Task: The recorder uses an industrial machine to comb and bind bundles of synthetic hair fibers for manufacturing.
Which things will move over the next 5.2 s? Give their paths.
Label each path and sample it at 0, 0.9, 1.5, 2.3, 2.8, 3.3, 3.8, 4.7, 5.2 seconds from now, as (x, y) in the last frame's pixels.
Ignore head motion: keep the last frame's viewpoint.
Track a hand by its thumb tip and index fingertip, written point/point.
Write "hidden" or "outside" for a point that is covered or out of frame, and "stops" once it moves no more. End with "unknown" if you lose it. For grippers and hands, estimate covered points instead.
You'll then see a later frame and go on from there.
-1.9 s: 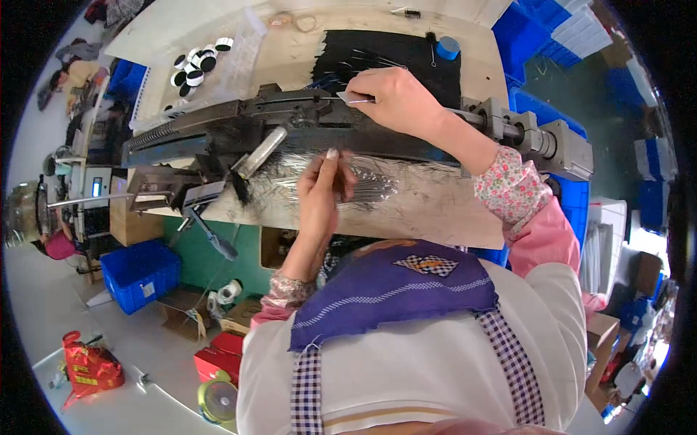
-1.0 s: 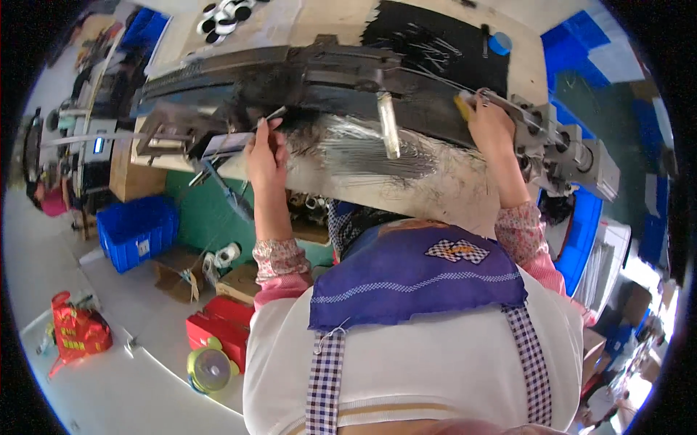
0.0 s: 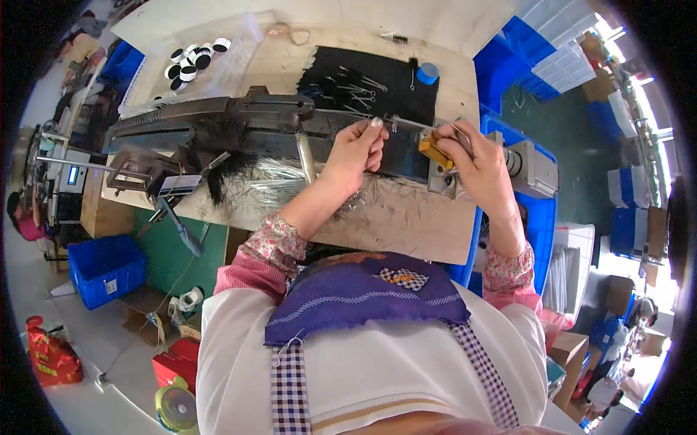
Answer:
small yellow bristle tray: (435, 151) (360, 114) (352, 113) (340, 113) (330, 108) (339, 115) (331, 110) (371, 143) (371, 143)
flat metal comb: (461, 138) (373, 87) (351, 110) (348, 95) (328, 116) (342, 107) (340, 95) (403, 200) (402, 165)
tuft of black bristles: (378, 117) (347, 110) (343, 110) (335, 110) (335, 111) (334, 111) (327, 108) (344, 116) (344, 116)
left hand: (378, 121)/(382, 138) (338, 112)/(361, 125) (313, 113)/(374, 109) (294, 109)/(350, 104) (294, 109)/(346, 107) (289, 113)/(342, 107) (287, 110)/(323, 123) (297, 231)/(288, 191) (190, 238)/(157, 238)
right hand: (446, 142)/(443, 136) (364, 106)/(358, 106) (371, 121)/(357, 104) (367, 98)/(359, 90) (351, 116)/(343, 108) (357, 107)/(352, 101) (356, 123)/(358, 116) (392, 202)/(396, 194) (476, 162)/(473, 159)

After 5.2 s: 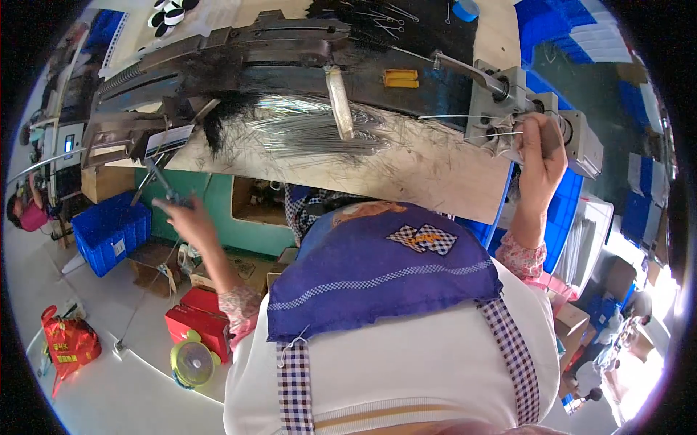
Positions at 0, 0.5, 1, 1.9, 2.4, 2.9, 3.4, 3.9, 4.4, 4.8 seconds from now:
small yellow bristle tray: (401, 78) (401, 78) (401, 78) (401, 78) (401, 78) (401, 78) (393, 82) (436, 146) (434, 24) (384, 43)
flat metal comb: (439, 109) (445, 52) (403, 63) (371, 32) (350, 31) (350, 36) (409, 85) (456, 138) (422, 6) (390, 19)
silver clamp lever handle: (340, 103) (340, 103) (239, 76) (220, 106) (239, 80) (291, 85) (319, 94) stops
looped wire brush stem: (399, 49) (401, 51) (377, 53) hidden hidden hidden hidden hidden hidden hidden
looped wire brush stem: (468, 117) hidden hidden (370, 31) (344, 30) (345, 35) (386, 46) stops
tuft of black bristles: hidden hidden hidden hidden hidden hidden (210, 111) (267, 76) (360, 40) (370, 37)
left hand: (191, 191)/(154, 198) (295, 124)/(308, 133) (191, 93)/(192, 86) (312, 32)/(327, 15) (225, 49)/(267, 47) (286, 64)/(324, 69) (202, 115)/(225, 121) (315, 79)/(324, 90) (363, 42)/(374, 58) (365, 41)/(380, 57)
right hand: (527, 122)/(522, 117) (447, 59)/(446, 48) (424, 68)/(415, 58) (369, 41)/(364, 29) (344, 37)/(344, 30) (349, 42)/(348, 37) (414, 86)/(404, 71) (441, 143)/(454, 136) (450, 21)/(441, 4) (388, 36)/(376, 29)

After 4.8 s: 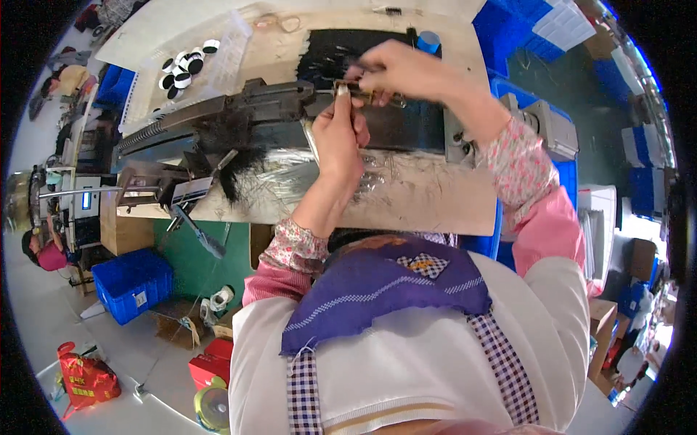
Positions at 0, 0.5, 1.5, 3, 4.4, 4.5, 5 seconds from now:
small yellow bristle tray: (359, 91) (361, 87) (361, 94) (355, 88) (338, 92) stops
flat metal comb: (360, 70) (368, 57) (397, 113) (348, 100) (345, 86) (345, 86) (341, 77)
left hand: (344, 92)/(359, 104) (336, 93)/(378, 89) (339, 87)/(360, 87) (317, 98)/(362, 92) (310, 106)/(344, 90) (311, 104)/(345, 91) (306, 109)/(344, 96)
right hand: (362, 85)/(352, 80) (365, 73)/(366, 77) (407, 116)/(398, 98) (384, 104)/(364, 89) (365, 84)/(362, 79) (373, 85)/(368, 80) (362, 74)/(356, 65)

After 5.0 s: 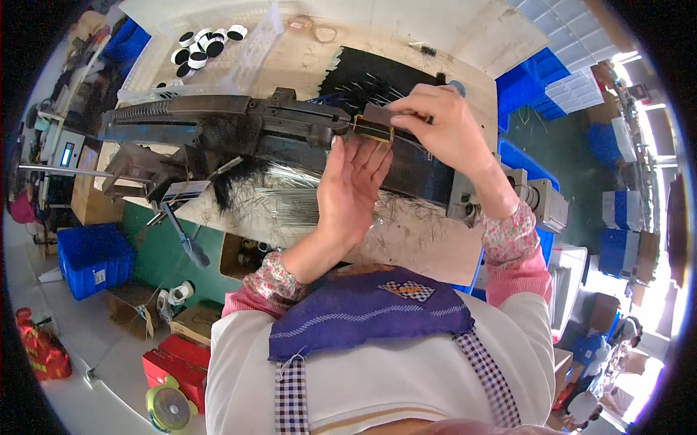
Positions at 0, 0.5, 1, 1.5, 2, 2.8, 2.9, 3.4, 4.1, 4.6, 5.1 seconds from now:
flat metal comb: (378, 115) (375, 122) (389, 124) (381, 122) (377, 110) (414, 148) (413, 149) (391, 143) (386, 105) (370, 123) (374, 122)
left hand: (334, 138)/(372, 133) (333, 125)/(371, 127) (332, 129)/(369, 128) (333, 130)/(370, 127) (331, 133)/(370, 128) (334, 130)/(370, 132) (332, 133)/(369, 132) (324, 134)/(354, 139) (328, 126)/(369, 122) (331, 131)/(369, 132) (335, 129)/(374, 126)
right hand: (400, 119)/(396, 108) (394, 124)/(393, 114) (405, 129)/(405, 123) (395, 130)/(394, 123) (392, 114)/(394, 109) (394, 136)/(385, 151) (397, 138)/(387, 153) (406, 158)/(398, 128) (408, 107)/(407, 98) (390, 123)/(387, 117) (393, 127)/(391, 120)

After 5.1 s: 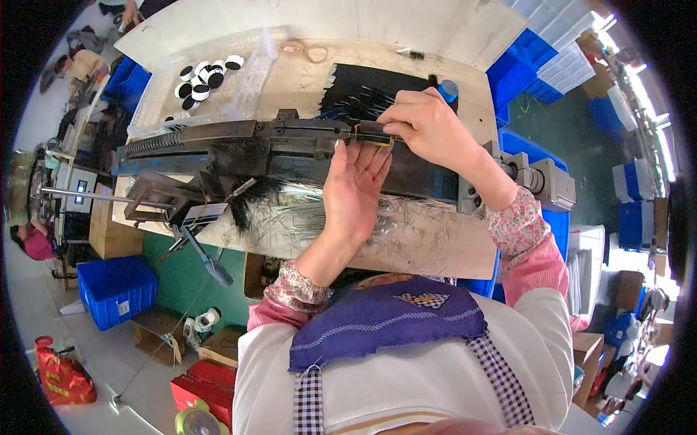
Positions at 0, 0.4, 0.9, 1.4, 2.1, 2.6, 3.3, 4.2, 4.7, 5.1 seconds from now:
small yellow bristle tray: (372, 136) (366, 133) (365, 138) (404, 173) stops
flat metal comb: (372, 128) (378, 124) (400, 184) (411, 224) (478, 211) (402, 141) (401, 96) (359, 135) (390, 157) (409, 171)
silver clamp lever handle: hidden hidden hidden (357, 190) (357, 190) (357, 190) (357, 190) (295, 169) (346, 183) (346, 183)
loop-handled metal snips: hidden hidden hidden hidden hidden (365, 168) (422, 158) hidden hidden hidden
looped wire brush stem: (374, 133) (374, 133) (374, 133) (374, 133) (374, 133) (383, 136) (389, 94) hidden hidden hidden
looped wire brush stem: hidden hidden hidden hidden (438, 207) hidden hidden (355, 131) (390, 139) (390, 139)
tuft of black bristles: (367, 133) (366, 134) (372, 136) (379, 139) (379, 139) (376, 138) (378, 95) hidden hidden hidden
left hand: (337, 139)/(373, 132) (333, 142)/(366, 145) (343, 139)/(375, 138) (365, 247)/(374, 219) (330, 237)/(304, 203) (382, 193)/(387, 202) (418, 164)/(410, 166) (279, 138)/(320, 146) (225, 201)/(246, 201) (238, 200)/(249, 203)
right hand: (391, 130)/(389, 124) (397, 137)/(392, 120) (387, 143)/(393, 138) (409, 228)/(411, 214) (452, 208)/(452, 200) (417, 143)/(409, 132) (415, 97)/(417, 90) (367, 140)/(359, 130) (408, 184)/(398, 167) (418, 174)/(418, 167)

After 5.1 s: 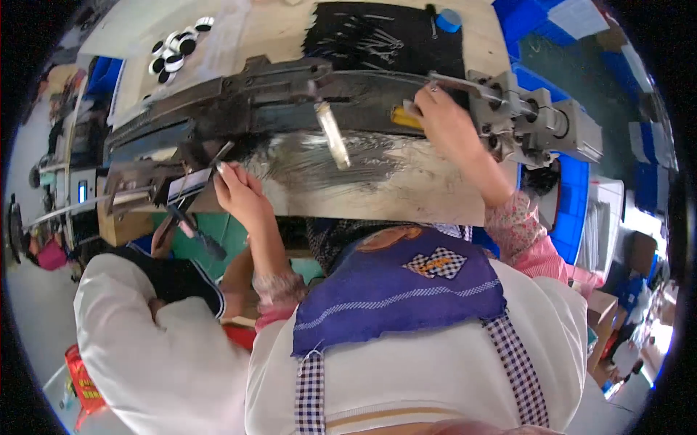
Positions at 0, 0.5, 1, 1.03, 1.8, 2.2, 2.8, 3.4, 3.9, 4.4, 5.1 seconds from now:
small yellow bristle tray: (406, 117) (431, 171) (370, 70) (371, 68) (375, 74) (361, 74) (350, 67) (393, 92) (407, 91) stops
flat metal comb: (413, 109) (437, 164) (376, 46) (378, 39) (377, 66) (364, 67) (361, 59) (413, 128) (435, 166) (424, 135) (397, 75)
blue-grey feeder lever handle: (211, 246) (211, 246) (211, 246) (211, 246) (211, 246) (211, 246) (211, 246) (211, 246) (179, 225) (189, 232) (215, 250)
tuft of black bristles: (221, 161) (362, 72) (365, 66) (364, 65) (361, 71) (359, 75) (349, 69) (369, 73) (369, 73) (369, 73) (359, 69)
left hand: (224, 162)/(237, 163) (377, 74)/(389, 89) (366, 73)/(382, 86) (362, 71)/(382, 84) (321, 73)/(392, 60) (309, 72)/(371, 62) (293, 72)/(363, 64) (374, 84)/(386, 85) (202, 220)/(168, 220) (240, 193)/(194, 184) (368, 128)/(382, 138)
right hand: (423, 112)/(423, 104) (453, 160)/(445, 150) (385, 65)/(373, 58) (383, 62)/(372, 55) (404, 59)/(394, 53) (393, 66)/(382, 59) (390, 81)/(388, 64) (405, 161)/(401, 147) (433, 171)/(437, 161) (499, 145)/(506, 141) (413, 69)/(397, 56)

